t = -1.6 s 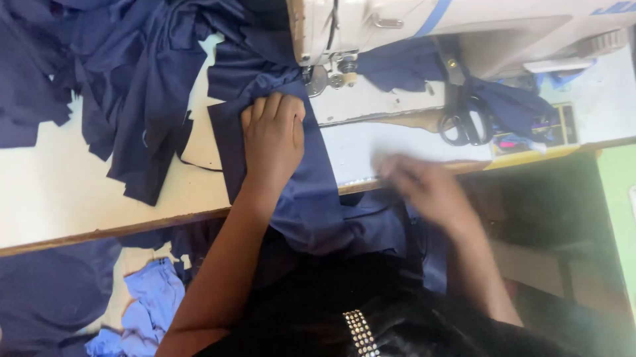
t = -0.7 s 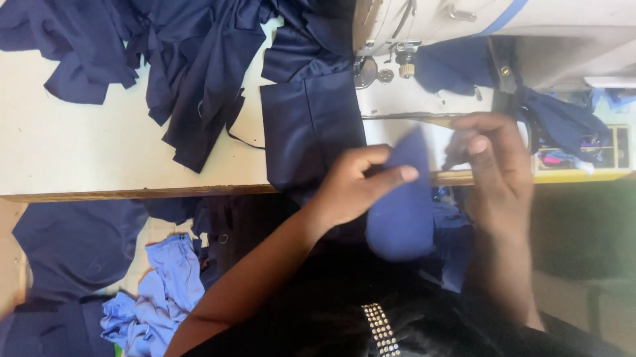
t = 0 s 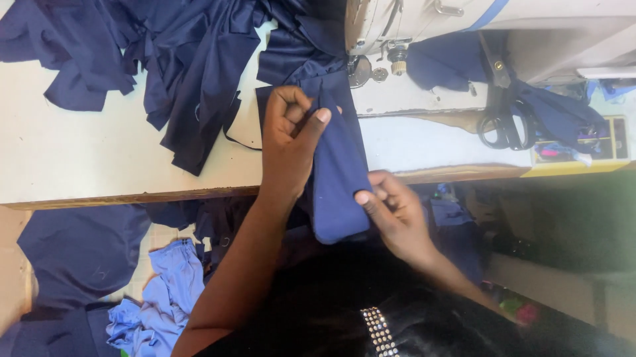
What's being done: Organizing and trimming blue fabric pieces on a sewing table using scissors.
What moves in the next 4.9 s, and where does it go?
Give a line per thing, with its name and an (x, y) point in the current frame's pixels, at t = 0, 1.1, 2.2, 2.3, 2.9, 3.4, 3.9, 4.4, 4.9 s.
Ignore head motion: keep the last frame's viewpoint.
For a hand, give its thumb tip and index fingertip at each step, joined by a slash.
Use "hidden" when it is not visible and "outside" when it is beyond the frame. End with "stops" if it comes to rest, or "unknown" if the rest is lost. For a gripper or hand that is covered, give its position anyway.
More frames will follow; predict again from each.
long navy fabric panel: (310, 174) (298, 150) (367, 173) (369, 173) (361, 164) (317, 165) (294, 115) stops
small navy pocket piece: (338, 174) (346, 176) (384, 135) (385, 135) (380, 128) (330, 128) (340, 105) (342, 101) (340, 88)
left hand: (321, 109)/(302, 108) (348, 129)/(346, 124) (364, 108)/(362, 79) (364, 108)/(362, 78) (360, 104)/(365, 74) (327, 92)/(357, 83) (350, 145)/(353, 127) (364, 141)/(359, 129) (356, 128)/(358, 106)
right hand: (364, 197)/(359, 188) (362, 203)/(362, 206) (554, 84)/(595, 67) (546, 75)/(560, 78) (554, 92)/(590, 68) (359, 142)/(369, 125) (353, 192)/(364, 163) (351, 198)/(359, 163) (358, 168)/(359, 136)

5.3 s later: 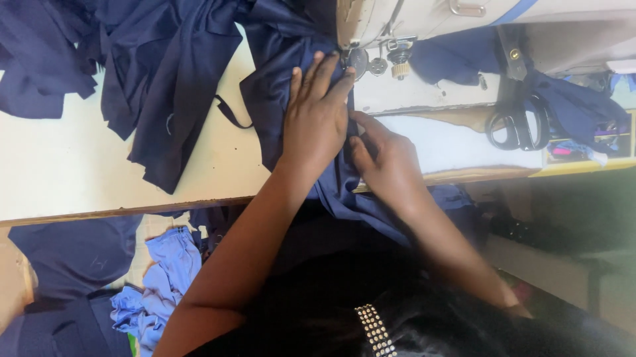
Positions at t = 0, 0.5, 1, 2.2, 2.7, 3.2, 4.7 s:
long navy fabric panel: (273, 109) (294, 123) (299, 128) (233, 106) (233, 106) (233, 106) hidden
long navy fabric panel: hidden hidden hidden (182, 206) (252, 224) (255, 225) (284, 91)
left hand: (336, 95)/(354, 75) (322, 45)/(342, 65) (311, 42)/(337, 51) (19, 194)/(15, 197) (345, 246)/(356, 219) (368, 266)/(388, 202) (377, 145)/(376, 130)
right hand: (359, 142)/(353, 117) (580, 74)/(635, 52) (590, 95)/(609, 69) (380, 255)/(377, 268) (374, 239)/(364, 251) (525, 260)/(517, 260) (385, 135)/(396, 124)

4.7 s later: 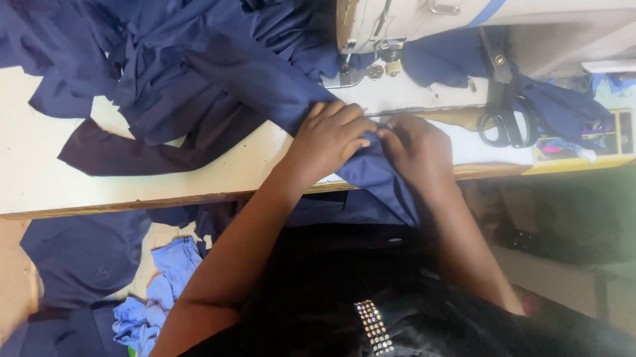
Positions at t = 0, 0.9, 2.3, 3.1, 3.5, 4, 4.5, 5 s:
long navy fabric panel: (288, 99) (321, 220) (235, 132) stops
small navy pocket piece: hidden hidden (357, 158) (328, 182) (388, 243) (352, 177) (358, 158) (354, 132)
left hand: (373, 142)/(372, 129) (350, 183)/(352, 188) (382, 193)/(347, 101) (347, 191)/(358, 160) (362, 269)/(378, 238) (337, 158)/(333, 159) (332, 122)/(325, 120) (328, 103)/(320, 107)
right hand: (381, 136)/(392, 126) (424, 164)/(412, 139) (381, 148)/(390, 131) (407, 188)/(411, 179) (410, 215)/(419, 222) (399, 169)/(409, 178) (408, 153)/(409, 158) (398, 124)/(404, 127)

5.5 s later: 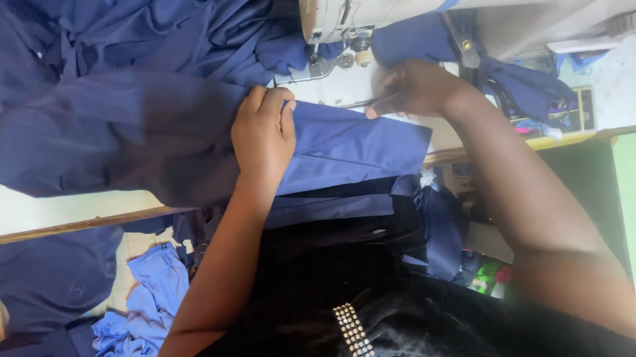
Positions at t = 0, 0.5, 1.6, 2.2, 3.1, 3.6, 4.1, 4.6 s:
long navy fabric panel: (199, 139) (202, 126) (229, 114) (217, 105) (206, 89) (204, 90) (190, 90) (167, 50)
small navy pocket piece: (328, 129) (326, 114) (346, 106) (337, 101) (307, 86) (307, 84) (296, 50) hidden
left hand: (287, 101)/(291, 102) (302, 74)/(301, 73) (337, 93)/(331, 59) (325, 92)/(331, 58) (319, 135)/(333, 119) (325, 138)/(331, 113) (306, 92)/(322, 73) (298, 51)/(317, 64)
right hand: (366, 115)/(397, 115) (375, 118)/(385, 122) (541, 51)/(551, 37) (552, 59)/(549, 47) (336, 171)/(342, 149) (334, 163)/(326, 142) (333, 121)/(325, 98) (519, 48)/(566, 27)

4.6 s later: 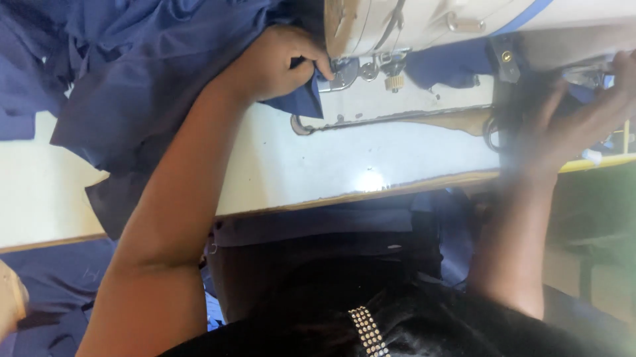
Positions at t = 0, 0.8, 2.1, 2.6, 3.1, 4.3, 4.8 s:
long navy fabric panel: (169, 74) hidden (159, 85) stops
long navy fabric panel: hidden hidden (256, 224) (147, 282) (300, 127) (322, 235) (346, 213)
right hand: (565, 76)/(624, 54) (560, 128)/(580, 103) (381, 338)/(351, 289) (304, 294)/(283, 227) (411, 241)/(414, 220) (400, 210)/(389, 212) (391, 241)/(390, 231)

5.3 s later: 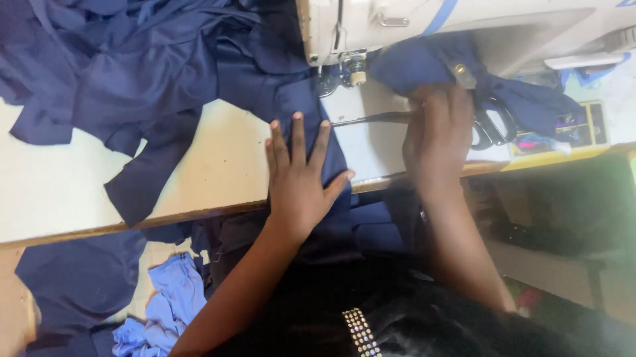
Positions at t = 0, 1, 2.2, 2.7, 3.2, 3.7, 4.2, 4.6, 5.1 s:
long navy fabric panel: (323, 174) (328, 176) (300, 171) (299, 171) (298, 169) (300, 169) (337, 200) (351, 190) (353, 184)
small navy pocket piece: (417, 71) (302, 191) (335, 190) (337, 192) (338, 198) (337, 190) (356, 157) (358, 142) (352, 134)
left hand: (354, 172)/(327, 123) (314, 155)/(322, 148) (335, 145)/(329, 140) (335, 141)/(330, 138) (340, 159)/(348, 155) (330, 162)/(344, 148) (337, 138)/(334, 110) (337, 121)/(333, 92) (333, 109)/(332, 80)
right hand: (416, 103)/(412, 95) (351, 172)/(350, 161) (347, 205)/(341, 207) (351, 203)/(350, 204) (353, 204)/(352, 208) (351, 207)/(351, 210) (389, 152)/(394, 151) (533, 78)/(566, 55) (549, 77)/(551, 61)

